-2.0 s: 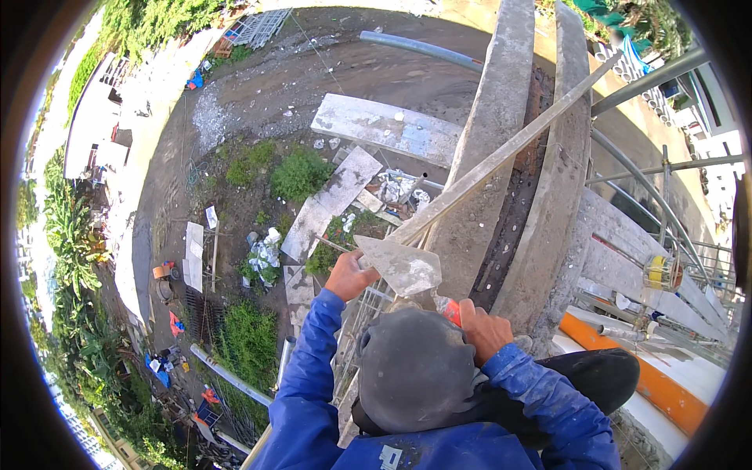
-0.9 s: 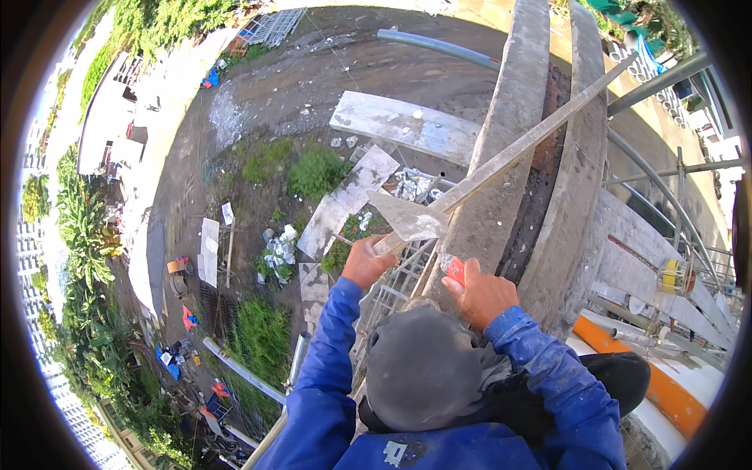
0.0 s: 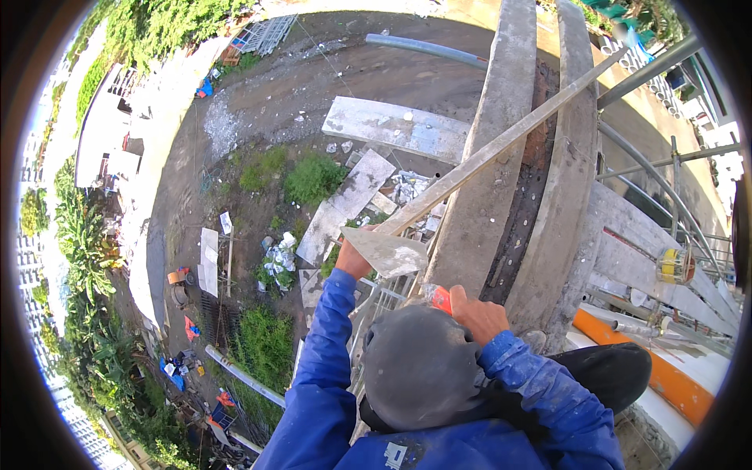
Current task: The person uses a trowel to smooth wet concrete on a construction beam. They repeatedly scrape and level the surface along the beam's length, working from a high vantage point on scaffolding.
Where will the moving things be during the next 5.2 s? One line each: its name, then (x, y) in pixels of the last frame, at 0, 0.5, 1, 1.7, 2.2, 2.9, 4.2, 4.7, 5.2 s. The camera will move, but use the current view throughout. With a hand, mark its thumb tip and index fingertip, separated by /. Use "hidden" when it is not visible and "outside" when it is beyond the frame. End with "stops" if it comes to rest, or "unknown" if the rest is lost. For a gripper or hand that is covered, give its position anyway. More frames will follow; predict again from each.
pointed trowel with orange handle: (402, 258) (411, 245) (564, 163) (448, 246) (465, 180) (502, 162) (448, 235) (450, 240) (442, 244)
long cement-stained straightedge board: (466, 170) (467, 164) (486, 175) (474, 189) (483, 188) (481, 184) (487, 198) (492, 193) (493, 186)
left hand: (389, 250)/(388, 235) (384, 235)/(383, 227) (389, 273)/(390, 262) (364, 279)/(364, 272) (373, 294)/(367, 283) (367, 279)/(364, 269) (400, 262)/(393, 267) (410, 243)/(403, 255) (407, 242)/(401, 252)
right hand: (433, 313)/(461, 303) (446, 291)/(473, 282) (555, 216)/(561, 224) (470, 292)/(484, 277) (476, 236)/(497, 234) (501, 220)/(521, 223) (467, 279)/(485, 279) (464, 283)/(481, 282) (459, 284)/(476, 282)

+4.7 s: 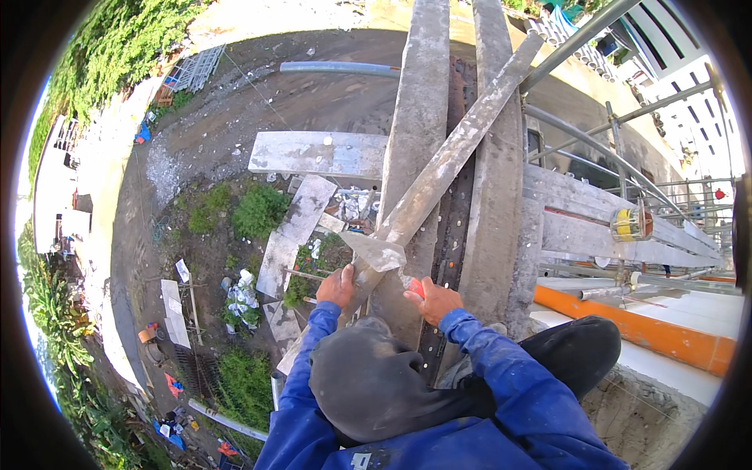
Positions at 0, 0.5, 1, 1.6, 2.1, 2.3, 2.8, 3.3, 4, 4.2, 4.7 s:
pointed trowel with orange handle: (385, 255) (379, 260) (375, 262) (408, 222) (441, 214) (435, 218) (431, 220) (433, 216) (456, 207) (456, 208) (378, 271)
long cement-stained straightedge board: (421, 200) (421, 192) (425, 185) (414, 207) (395, 234) (392, 236) (392, 237) (402, 226) (406, 216) (406, 216) (383, 216)
left hand: (349, 265)/(346, 277) (346, 264)/(344, 274) (355, 285)/(335, 267) (371, 300)/(339, 268) (375, 300)/(345, 268) (374, 299)/(344, 268) (374, 298)/(344, 268) (375, 302)/(340, 270) (368, 310)/(347, 270) (368, 312)/(354, 274) (345, 296)/(315, 257)
right hand: (408, 294)/(426, 288) (403, 295)/(421, 289) (402, 294)/(419, 289) (413, 272)/(426, 274) (433, 260)/(440, 268) (429, 264)/(437, 271) (428, 266)/(436, 273) (427, 266)/(437, 273) (439, 255)/(444, 262) (438, 255)/(444, 263) (409, 312)/(425, 299)

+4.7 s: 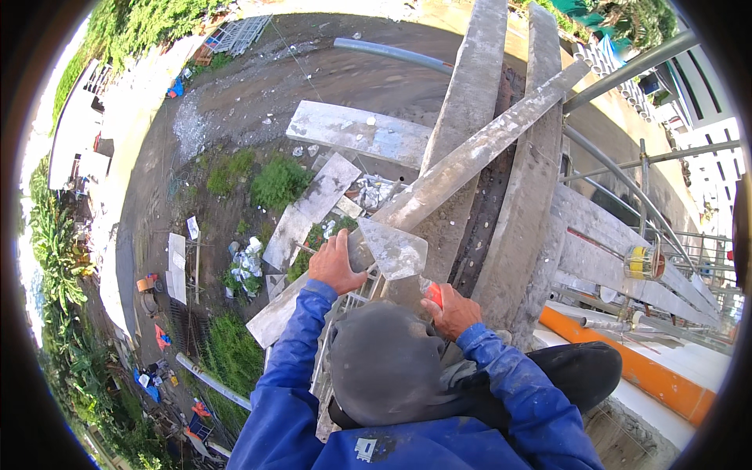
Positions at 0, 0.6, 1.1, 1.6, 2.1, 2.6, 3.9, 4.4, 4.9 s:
pointed trowel with orange handle: (402, 255) (439, 200) (530, 142) (469, 202) (454, 204) (421, 226) (441, 200) (423, 209) (406, 218)
long cement-stained straightedge board: (417, 202) (425, 206) (435, 196) (420, 205) (413, 203) (419, 201) (420, 204) (423, 200) (420, 206)
left hand: (364, 275)/(342, 231) (368, 283)/(346, 241) (343, 302)/(322, 263) (336, 300)/(321, 263) (326, 299)/(315, 255) (323, 293)/(308, 255) (329, 291)/(316, 255) (331, 293)/(317, 258) (334, 294)/(321, 258)
right hand: (426, 301)/(442, 292) (442, 258)/(459, 259) (520, 184)/(519, 201) (462, 245)/(470, 250) (454, 256)/(468, 253) (431, 280)/(448, 273) (444, 250)/(461, 253) (435, 257)/(454, 259) (428, 265)/(447, 266)

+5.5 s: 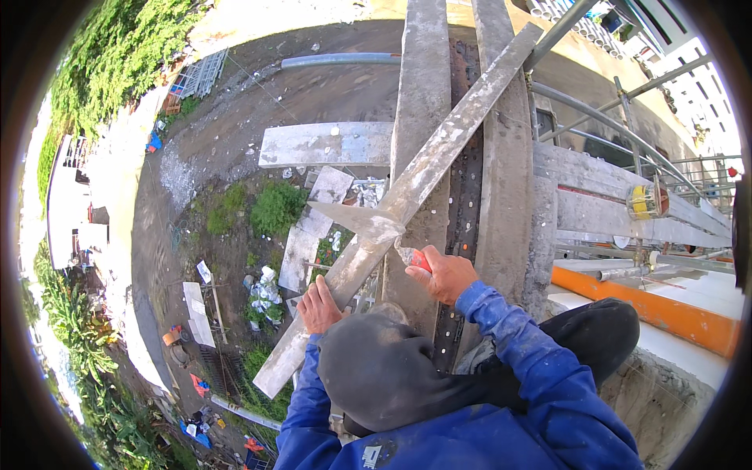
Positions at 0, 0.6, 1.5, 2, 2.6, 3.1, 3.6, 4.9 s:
pointed trowel with orange handle: (378, 226) (393, 209) (400, 218) (380, 237) (395, 221) (384, 233) (380, 231) (362, 282)
long cement-stained straightedge board: (401, 202) (406, 198) (406, 200) (401, 206) (402, 203) (399, 207) (401, 208) (394, 216)
left hand: (342, 305)/(317, 276) (345, 306)/(319, 274) (345, 302)/(323, 272) stops
right hand: (414, 265)/(434, 258) (416, 256)/(436, 251) (418, 264)/(437, 261) (414, 277)/(435, 272) (414, 270)/(434, 265) (418, 273)/(438, 268) (415, 271)/(435, 267) (404, 307)/(425, 297)

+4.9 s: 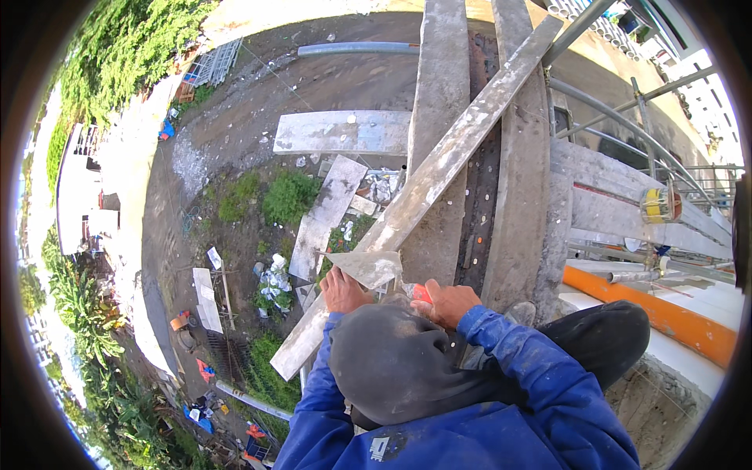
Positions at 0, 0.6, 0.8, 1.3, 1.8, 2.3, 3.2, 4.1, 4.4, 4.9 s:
pointed trowel with orange handle: (376, 269) (442, 186) (495, 153) (422, 195) (442, 201) (420, 193) (418, 176) (423, 176) (416, 177) (426, 182)
long cement-stained straightedge board: (411, 204) (457, 136) (448, 139) (437, 166) (442, 165) (406, 187) (402, 196) (403, 197) (400, 202) (397, 204)
left hand: (365, 287)/(341, 255) (358, 284)/(334, 252) (353, 284)/(329, 251) (357, 290)/(334, 256) (396, 254)/(370, 216) (354, 274)/(333, 237) (352, 277)/(332, 240) (354, 277)/(334, 241) (354, 278)/(335, 241) (360, 276)/(338, 237)
right hand: (418, 296)/(439, 287) (457, 235)/(473, 236) (483, 205)/(495, 213) (455, 246)/(466, 234) (475, 242)/(488, 228) (469, 232)/(482, 217) (465, 219)/(477, 204) (470, 213)/(482, 201) stops

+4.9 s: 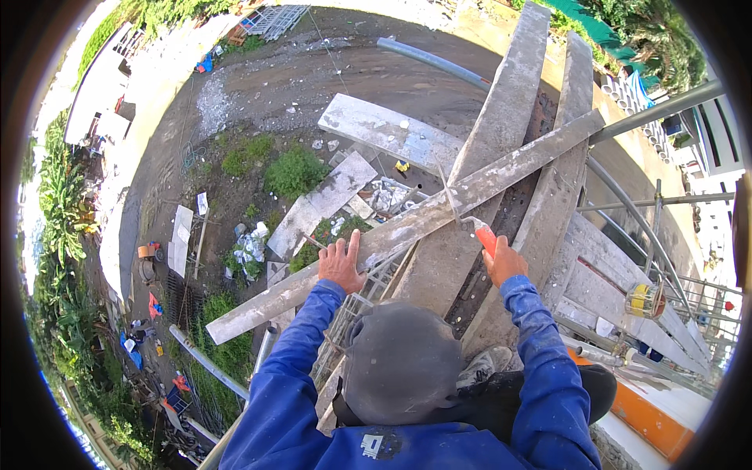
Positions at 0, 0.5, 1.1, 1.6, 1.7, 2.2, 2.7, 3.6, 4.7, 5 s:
pointed trowel with orange handle: (455, 209) (442, 216) (405, 266) (459, 225) (418, 249) (447, 229) (462, 215) (411, 251) (421, 246) (485, 204)
long cement-stained straightedge board: (421, 220) (422, 213) (434, 217) (428, 211) (427, 214) (437, 213) (444, 209) (433, 211) (448, 210) (451, 214)
left hand: (361, 274)/(355, 230) (371, 271)/(372, 227) (375, 278)/(380, 270) (368, 264)/(364, 250) (369, 268)/(367, 254) (382, 269)/(378, 251) (401, 253)/(397, 240) (381, 259)/(374, 250) (385, 267)/(380, 253) (391, 273)/(385, 255)
right hand: (484, 254)/(500, 247) (476, 270)/(492, 258) (451, 309)/(469, 293) (486, 278)/(507, 273) (467, 292)/(489, 283) (493, 273)/(513, 268) (485, 260)/(504, 260) (460, 288)/(478, 268) (478, 267)/(497, 259) (516, 245)/(534, 241)

